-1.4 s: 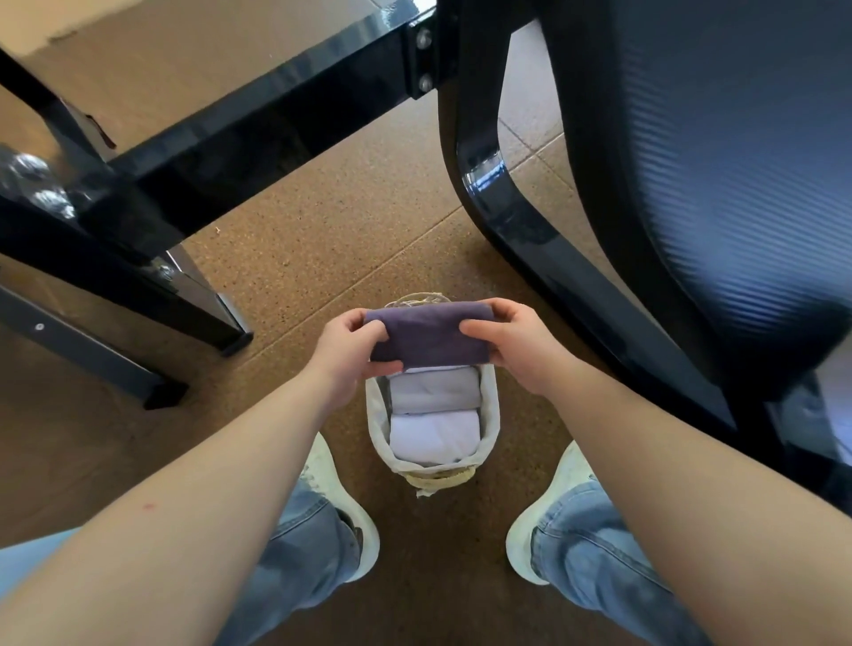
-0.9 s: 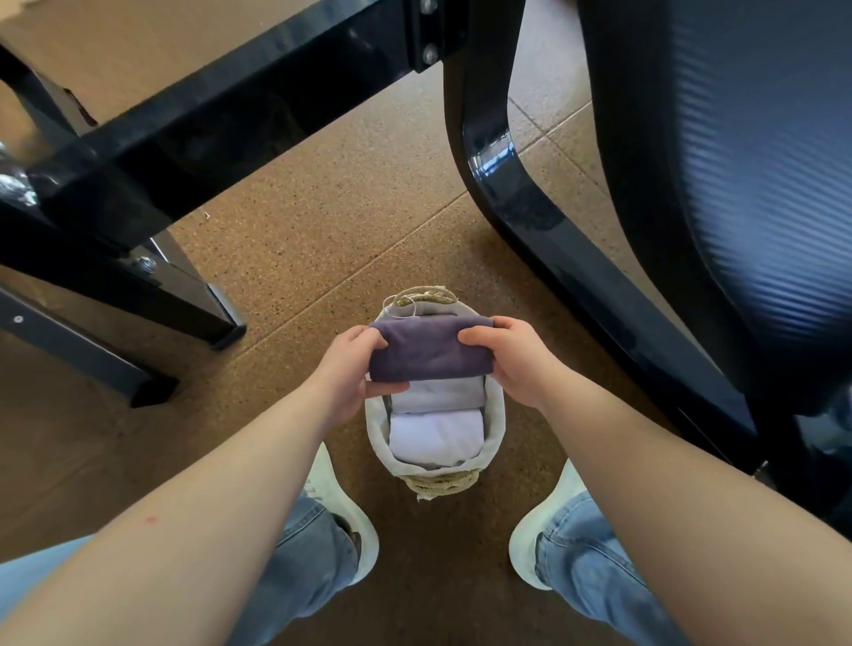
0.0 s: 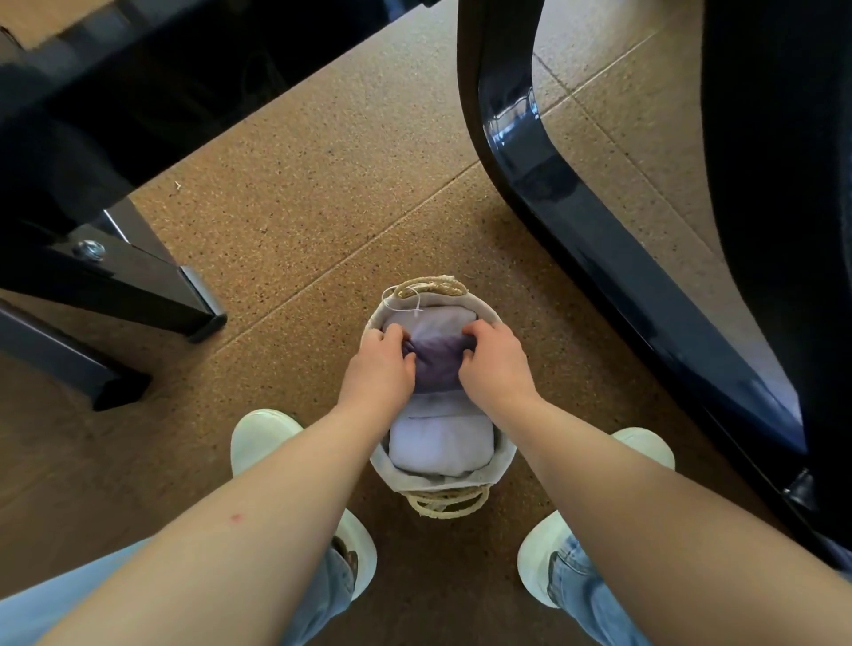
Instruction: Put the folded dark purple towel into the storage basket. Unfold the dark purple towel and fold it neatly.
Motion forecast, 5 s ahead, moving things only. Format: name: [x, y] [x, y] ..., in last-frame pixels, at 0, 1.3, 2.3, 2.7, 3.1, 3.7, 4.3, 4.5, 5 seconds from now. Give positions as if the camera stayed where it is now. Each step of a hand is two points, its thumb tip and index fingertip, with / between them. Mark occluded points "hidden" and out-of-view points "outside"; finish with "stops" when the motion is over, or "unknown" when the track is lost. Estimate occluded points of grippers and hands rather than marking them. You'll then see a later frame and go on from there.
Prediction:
dark purple towel: [438, 362] [430, 373] [451, 409] stops
left hand: [412, 351]/[404, 339] [390, 376]/[402, 345] outside unknown
right hand: [470, 348]/[462, 330] [474, 380]/[461, 338] outside unknown

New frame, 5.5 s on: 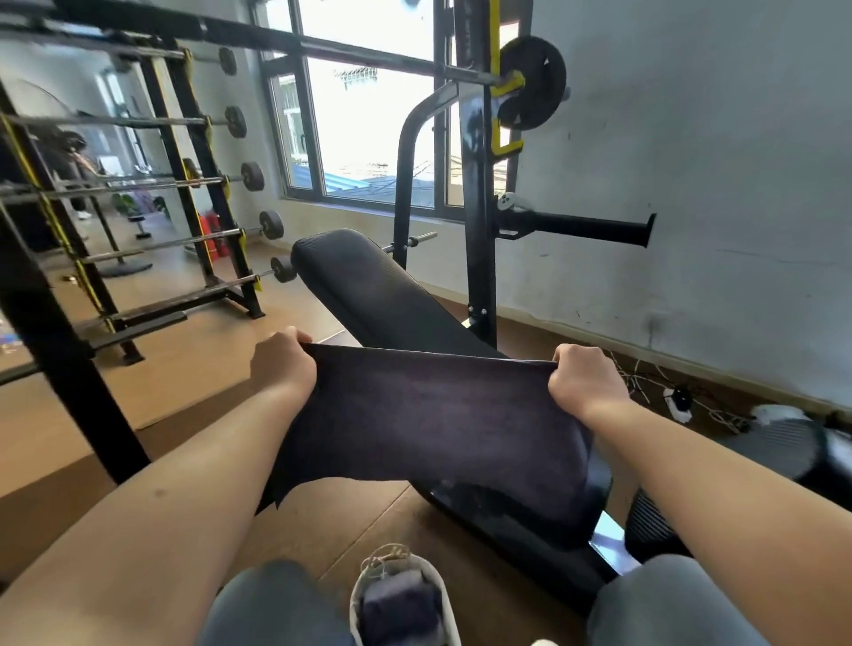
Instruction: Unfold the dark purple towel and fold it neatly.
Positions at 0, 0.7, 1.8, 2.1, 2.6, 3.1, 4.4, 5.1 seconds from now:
dark purple towel: [433, 420] [404, 432] [449, 403] [442, 401] [438, 392] [432, 378] [404, 364] [400, 368]
left hand: [288, 356]/[303, 337] [256, 346]/[264, 346] [377, 294]/[382, 293] [394, 295]/[396, 294] [418, 313]/[390, 287] [435, 301]/[413, 274] [377, 292]/[362, 269] [385, 281]/[374, 257]
right hand: [569, 372]/[559, 369] [544, 389]/[526, 384] [532, 365]/[539, 375] [529, 371]/[541, 374] [476, 359]/[493, 347] [483, 353]/[501, 344] [376, 277]/[380, 261] [386, 265]/[393, 254]

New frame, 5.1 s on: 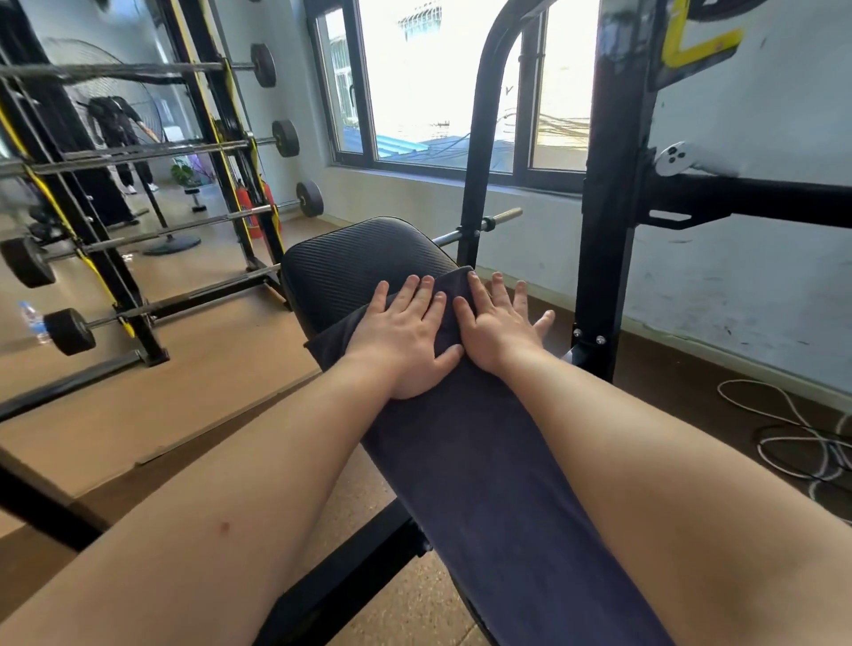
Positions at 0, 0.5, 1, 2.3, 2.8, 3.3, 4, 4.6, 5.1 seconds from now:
dark purple towel: [479, 493] [525, 517] [563, 514] [557, 501] [559, 508] [529, 477] [487, 426] [466, 420] [463, 418]
left hand: [460, 339]/[438, 284] [493, 413]/[463, 347] [569, 469]/[541, 405] outside outside [530, 497]/[527, 493] [338, 342]/[329, 344] [315, 328]/[314, 340] [319, 331]/[312, 330]
right hand: [460, 298]/[474, 272] [533, 426]/[550, 384] [676, 561]/[705, 507] outside [810, 596]/[781, 534] [711, 478]/[663, 443] [538, 276]/[534, 283] [497, 255]/[496, 266] [479, 273]/[482, 297]

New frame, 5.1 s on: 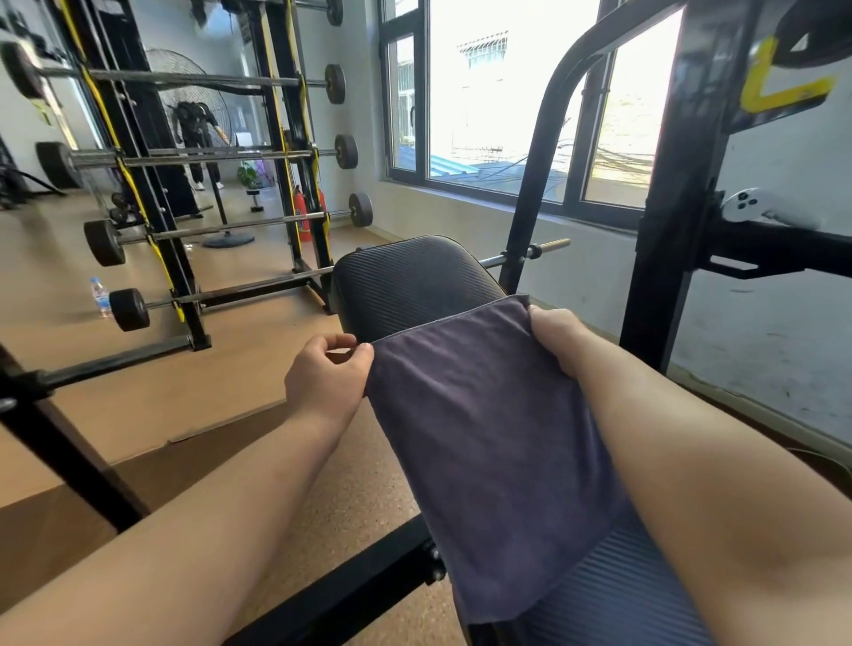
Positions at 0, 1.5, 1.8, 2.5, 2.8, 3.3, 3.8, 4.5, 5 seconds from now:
dark purple towel: [493, 446] outside hidden hidden outside outside outside outside outside
left hand: [362, 339]/[354, 337] [78, 465]/[78, 444] unknown
right hand: [524, 300]/[524, 324] outside unknown

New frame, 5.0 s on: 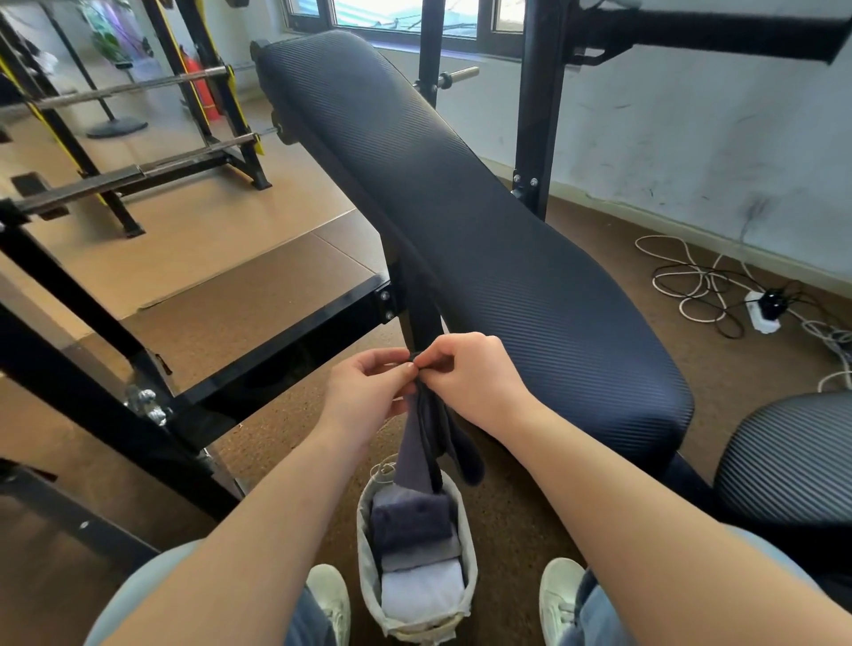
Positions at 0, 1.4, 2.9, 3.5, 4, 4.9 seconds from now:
dark purple towel: [429, 436] [426, 440] [442, 431] [438, 422] [430, 397] [423, 413]
left hand: [411, 365]/[409, 352] [364, 383]/[382, 379] [414, 383]/[417, 369] [393, 376]/[382, 359] [392, 400]/[392, 359] [373, 355]/[354, 343]
right hand: [422, 367]/[412, 358] [470, 387]/[454, 392] [476, 343]/[468, 343] [478, 361]/[487, 340] [472, 383]/[454, 358] [456, 378]/[441, 354]

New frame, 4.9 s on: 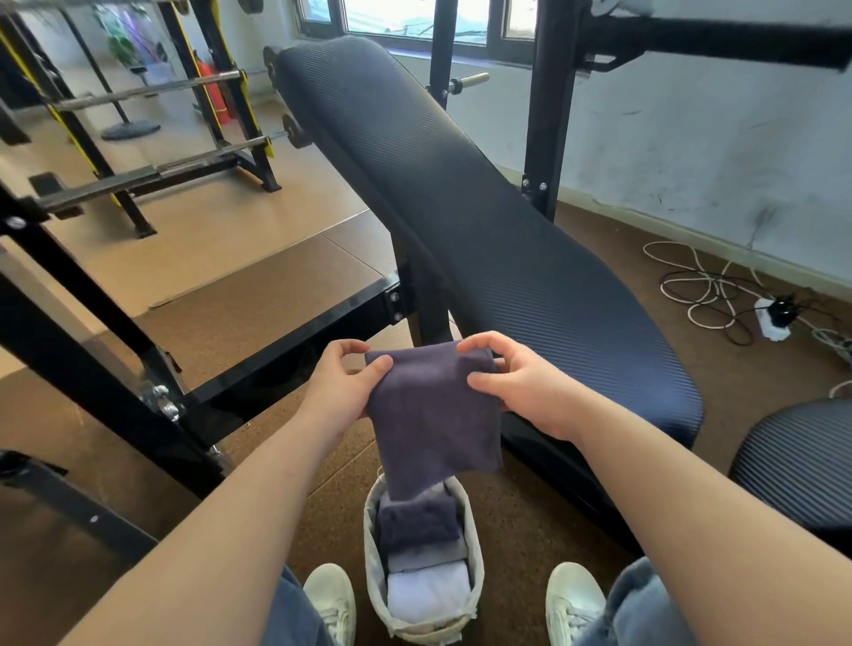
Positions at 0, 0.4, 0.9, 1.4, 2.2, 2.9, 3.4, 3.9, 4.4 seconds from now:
dark purple towel: [435, 410] [442, 400] [436, 397] [439, 392] [438, 383] [434, 405] [429, 438] [412, 454] [417, 482]
left hand: [387, 352]/[367, 340] [416, 403]/[410, 359] [388, 397]/[410, 362] [396, 369]/[397, 333] [412, 413]/[406, 348] [410, 421]/[416, 385] [379, 446]/[389, 416] [370, 486]/[359, 428] [376, 478]/[379, 448]
right hand: [469, 376]/[454, 352] [470, 394]/[460, 343] [479, 388]/[465, 355] [471, 372]/[472, 356] [480, 391]/[462, 348] [465, 420]/[457, 394] [482, 441]/[469, 420] [455, 450]/[453, 414] [459, 469]/[437, 446]

